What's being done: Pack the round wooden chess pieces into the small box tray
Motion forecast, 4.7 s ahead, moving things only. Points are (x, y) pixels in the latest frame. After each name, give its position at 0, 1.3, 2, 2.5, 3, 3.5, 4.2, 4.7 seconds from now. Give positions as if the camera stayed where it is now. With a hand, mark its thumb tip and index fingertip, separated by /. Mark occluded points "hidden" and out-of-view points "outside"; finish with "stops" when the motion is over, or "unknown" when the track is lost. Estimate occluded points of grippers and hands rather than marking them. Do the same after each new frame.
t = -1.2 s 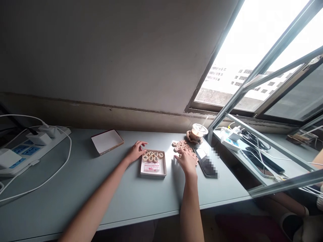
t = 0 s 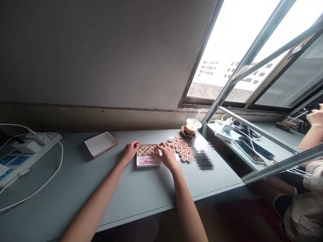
round wooden chess piece: hidden hidden hidden hidden hidden (167, 149) (142, 157) (138, 155)
right hand: (156, 152)/(155, 151) (155, 151)/(155, 151) (155, 151)/(154, 149) (156, 149)/(156, 153) (168, 148)/(170, 142) (166, 148)/(166, 149) (142, 159)/(144, 159) (167, 144)/(168, 138)

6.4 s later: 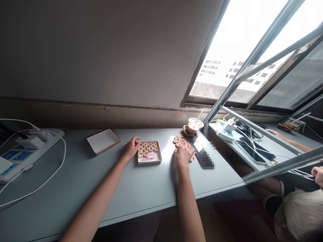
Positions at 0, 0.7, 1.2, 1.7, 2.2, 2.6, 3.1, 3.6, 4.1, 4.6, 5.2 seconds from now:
round wooden chess piece: hidden (171, 148) (166, 147) (154, 152) (152, 153) stops
round wooden chess piece: hidden hidden hidden hidden hidden hidden hidden (169, 148) (159, 152) stops
right hand: (180, 148)/(179, 146) (171, 148)/(171, 148) (166, 149)/(165, 148) (154, 154)/(152, 152) (153, 153)/(153, 153) (151, 154)/(150, 149) (172, 144)/(173, 138) (170, 147)/(168, 149) (158, 153)/(159, 151) (158, 151)/(155, 149) (156, 150)/(156, 144)

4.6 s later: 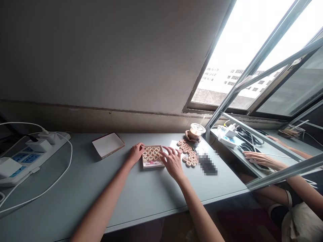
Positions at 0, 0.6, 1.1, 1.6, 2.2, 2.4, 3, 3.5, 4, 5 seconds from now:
round wooden chess piece: hidden hidden (185, 160) (170, 166) (166, 172) (164, 171) (149, 162) (145, 163) stops
round wooden chess piece: hidden hidden hidden hidden hidden hidden hidden hidden (170, 165) (151, 163)
right hand: (162, 156)/(159, 154) (160, 155)/(159, 149) (187, 167)/(187, 159) (170, 166)/(169, 165) (166, 174)/(163, 172) (164, 170)/(163, 168) (150, 158)/(149, 161) (177, 161)/(178, 159) (170, 167)/(171, 164) (187, 165)/(190, 159)

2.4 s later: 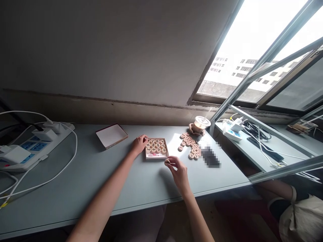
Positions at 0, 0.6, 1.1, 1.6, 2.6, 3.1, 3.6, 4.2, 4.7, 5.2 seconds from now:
round wooden chess piece: (167, 161) (153, 153) (148, 154) stops
round wooden chess piece: hidden hidden hidden (173, 156) (154, 154) stops
round wooden chess piece: hidden hidden hidden hidden (193, 158) (189, 163) (160, 155) stops
round wooden chess piece: hidden hidden hidden hidden hidden (191, 156) (191, 156) (188, 159) (186, 162) (166, 153)
right hand: (167, 161)/(166, 158) (154, 149)/(153, 151) (181, 152)/(181, 150) (173, 158)/(174, 155) (190, 157)/(193, 150) (191, 170)/(186, 162) (161, 156)/(158, 150) (179, 156)/(180, 150) (186, 160)/(184, 161) (166, 154)/(164, 152)

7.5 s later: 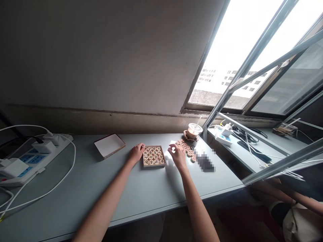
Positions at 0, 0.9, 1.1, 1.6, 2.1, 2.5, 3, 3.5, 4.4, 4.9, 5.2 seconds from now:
round wooden chess piece: (170, 149) (160, 149) (160, 149) hidden hidden hidden hidden hidden hidden hidden hidden
round wooden chess piece: hidden hidden hidden hidden (176, 149) (173, 150) (149, 146) stops
round wooden chess piece: hidden hidden hidden hidden hidden hidden hidden (179, 143) (157, 146) stops
left hand: (144, 146)/(146, 148) (145, 145)/(146, 147) (145, 146)/(146, 147) (145, 146)/(146, 147) (145, 146)/(146, 147) (145, 146)/(146, 147) (145, 146)/(146, 147) (142, 145)/(143, 144) (144, 151)/(143, 155) stops
right hand: (169, 148)/(168, 146) (160, 149)/(158, 149) (161, 148)/(159, 149) (163, 149)/(161, 152) (177, 151)/(175, 148) (174, 149)/(172, 148) (151, 147)/(148, 145) (178, 144)/(178, 141) (158, 148)/(155, 145) stops

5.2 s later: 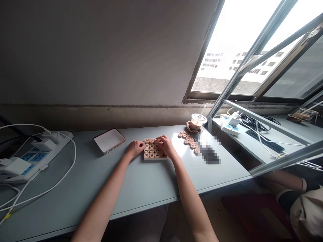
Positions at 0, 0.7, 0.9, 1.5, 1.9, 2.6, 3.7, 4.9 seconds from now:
round wooden chess piece: (180, 134) (179, 136) (175, 137) (161, 141) stops
round wooden chess piece: hidden hidden hidden hidden (179, 134) (160, 138) (147, 145) (147, 145)
right hand: (159, 142)/(155, 140) (177, 137)/(179, 132) (176, 138)/(175, 138) (161, 141)/(162, 140) (175, 137)/(176, 132) (160, 138)/(159, 135) (173, 141)/(169, 136) (173, 139)/(173, 135)

